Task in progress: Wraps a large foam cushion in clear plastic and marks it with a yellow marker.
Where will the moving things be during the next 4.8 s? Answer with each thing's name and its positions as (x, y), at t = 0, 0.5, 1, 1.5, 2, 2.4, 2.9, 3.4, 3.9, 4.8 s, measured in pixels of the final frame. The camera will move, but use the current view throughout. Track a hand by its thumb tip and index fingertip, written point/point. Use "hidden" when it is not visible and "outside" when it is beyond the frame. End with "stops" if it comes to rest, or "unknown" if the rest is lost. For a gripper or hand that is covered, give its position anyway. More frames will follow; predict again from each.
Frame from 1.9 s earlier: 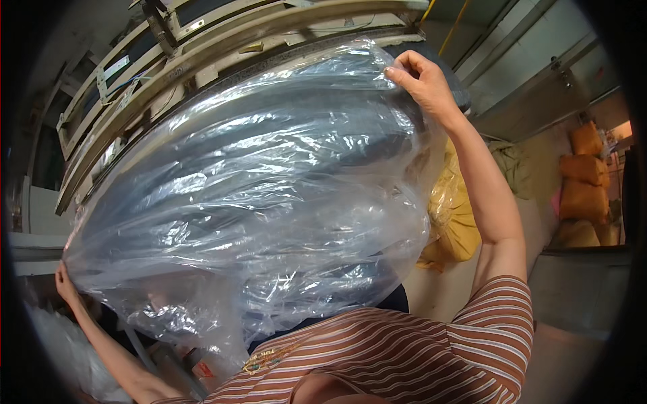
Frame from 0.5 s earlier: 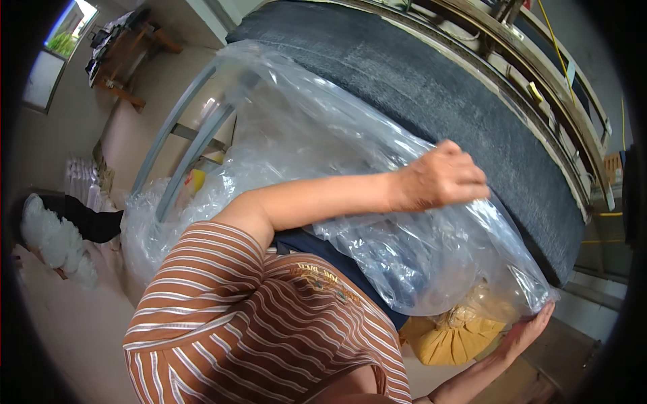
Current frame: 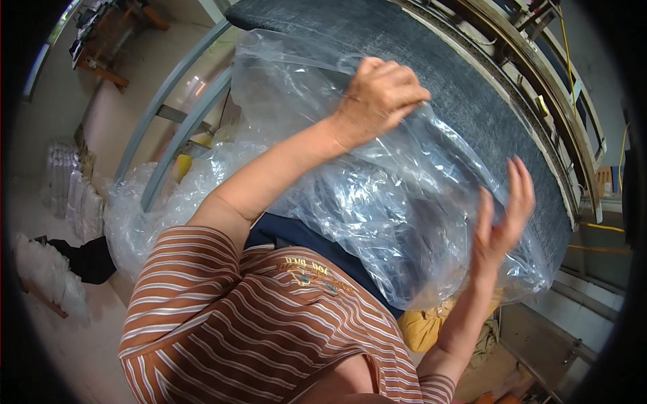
large clear plastic sheet: (364, 182) (352, 165) (387, 152) (417, 160) (422, 152) (423, 150) (385, 170) (426, 226) (456, 255) (451, 280)
left hand: (416, 103)/(425, 97) (285, 70)/(283, 54) outside (425, 15)/(419, 10) (426, 13)/(411, 7) outside outside outside (504, 248)/(513, 241) (476, 271)/(490, 270)
right hand: (496, 193)/(520, 166) (476, 142)/(485, 131) (546, 150)/(535, 146) (539, 139)/(539, 140) (540, 131)/(545, 141) (549, 135)/(549, 149) (521, 307)/(525, 305) (491, 286)/(506, 282) (499, 278)/(487, 275) (470, 309)/(478, 275)

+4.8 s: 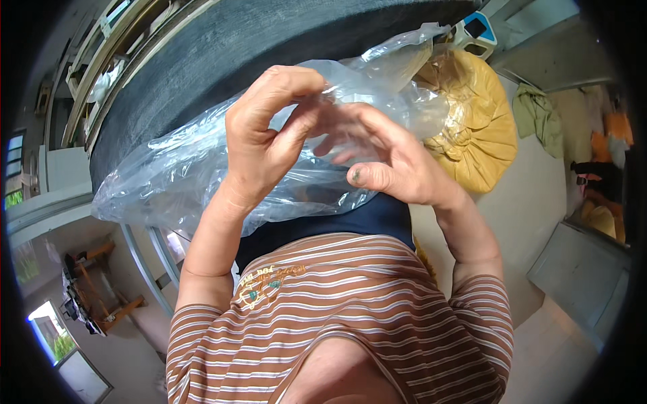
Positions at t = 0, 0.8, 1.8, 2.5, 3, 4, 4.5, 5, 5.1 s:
large clear plastic sheet: (293, 167) (225, 68) (239, 96) (184, 167) (183, 164) (290, 90) (253, 107) (299, 97) (309, 86)
left hand: (325, 113)/(325, 93) (103, 136)/(105, 133) (90, 180)/(92, 183) (87, 197)/(84, 194) (91, 203)/(91, 197) (83, 267)/(85, 266) (79, 212)/(80, 208) (86, 193)/(82, 194) (86, 193)/(82, 195)

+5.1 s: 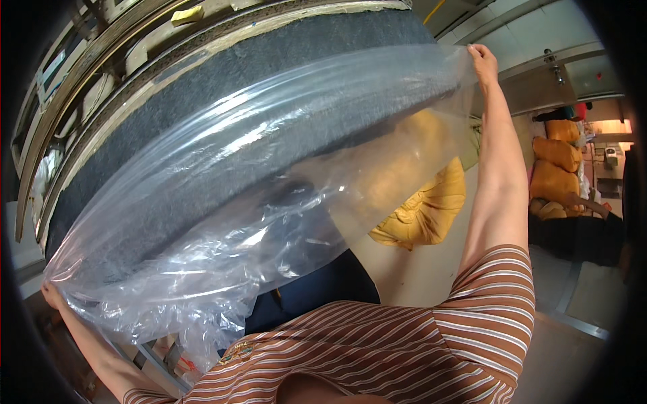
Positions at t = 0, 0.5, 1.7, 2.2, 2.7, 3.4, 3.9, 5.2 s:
large clear plastic sheet: (263, 192) (163, 239) (164, 222) (128, 296) (186, 221) (201, 274) (226, 208) (219, 226)
left hand: (42, 279)/(39, 280) (45, 276)/(45, 279) (39, 249)/(39, 249) (38, 254)/(38, 253) (35, 252)/(36, 251) (40, 246)/(41, 245) (43, 261)/(44, 258) (72, 352)/(66, 341)
right hand: (465, 45)/(466, 46) (410, 46)/(404, 26) (104, 322)/(99, 306) (119, 358)/(103, 342) (244, 289)/(242, 278) (550, 239)/(549, 221) (427, 125)/(438, 94) (334, 23)/(336, 17)

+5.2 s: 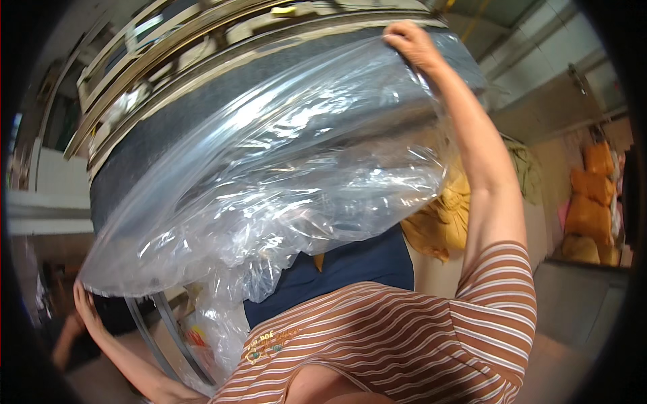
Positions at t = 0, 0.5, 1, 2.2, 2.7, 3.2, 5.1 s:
large clear plastic sheet: (283, 182) (245, 173) (244, 167) (271, 177) (329, 144) (278, 181) (308, 152)
left hand: (81, 284)/(78, 274) (92, 172)/(93, 171) (91, 155)/(91, 157) (72, 214)/(72, 215) (244, 95)/(235, 91) (111, 215)/(110, 217) (130, 168)/(134, 168)
right hand: (394, 33)/(395, 30) (435, 26)/(437, 25) (425, 13)/(430, 15) (481, 45)/(476, 52) (431, 55)/(433, 47) (388, 112)/(376, 83) (440, 40)/(433, 44)

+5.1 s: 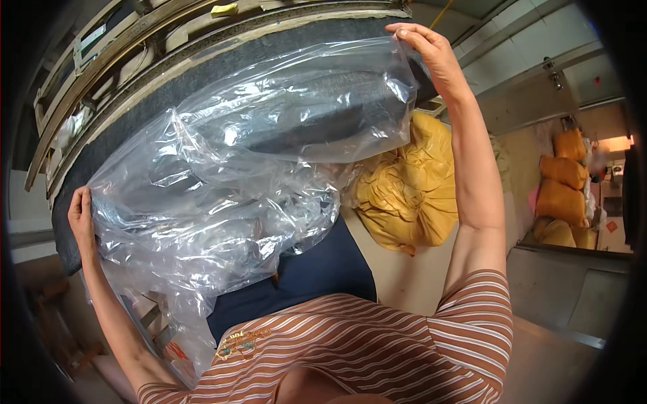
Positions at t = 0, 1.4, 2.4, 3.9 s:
large clear plastic sheet: (253, 167) (231, 185) (243, 179) (244, 196)
left hand: (85, 191)/(90, 191) (76, 175)/(80, 172) (85, 175)/(88, 172) (81, 215)/(83, 210)
right hand: (405, 32)/(396, 37) (374, 158)/(377, 164) (412, 194)/(410, 195) (365, 48)/(369, 47)

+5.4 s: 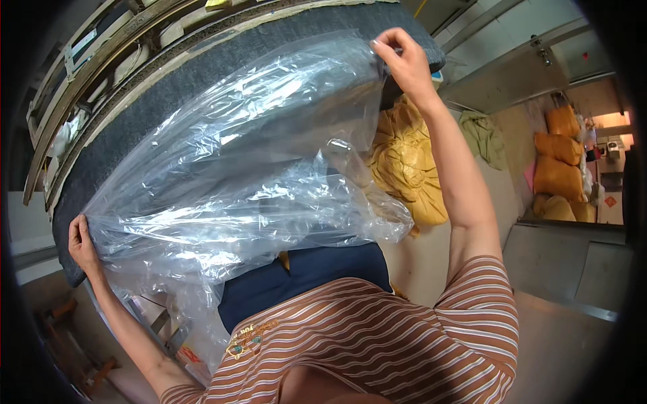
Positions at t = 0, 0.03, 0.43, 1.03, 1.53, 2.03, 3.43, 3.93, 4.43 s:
large clear plastic sheet: (258, 177) (255, 177) (250, 187) (222, 166) (207, 169) (225, 210) (193, 303) (266, 271) (266, 253)
left hand: (81, 221)/(83, 219) (81, 222)/(83, 219) (80, 272)/(82, 270) (67, 172)/(68, 170) (70, 136)/(70, 136) (250, 301)/(242, 297) (88, 310)/(82, 306) (100, 221)/(85, 192) (83, 241)/(51, 231)
right hand: (370, 52)/(375, 50) (367, 42)/(372, 41) (343, 36)/(351, 31) outside outside (506, 6)/(502, 5) outside outside (379, 28)/(384, 14)

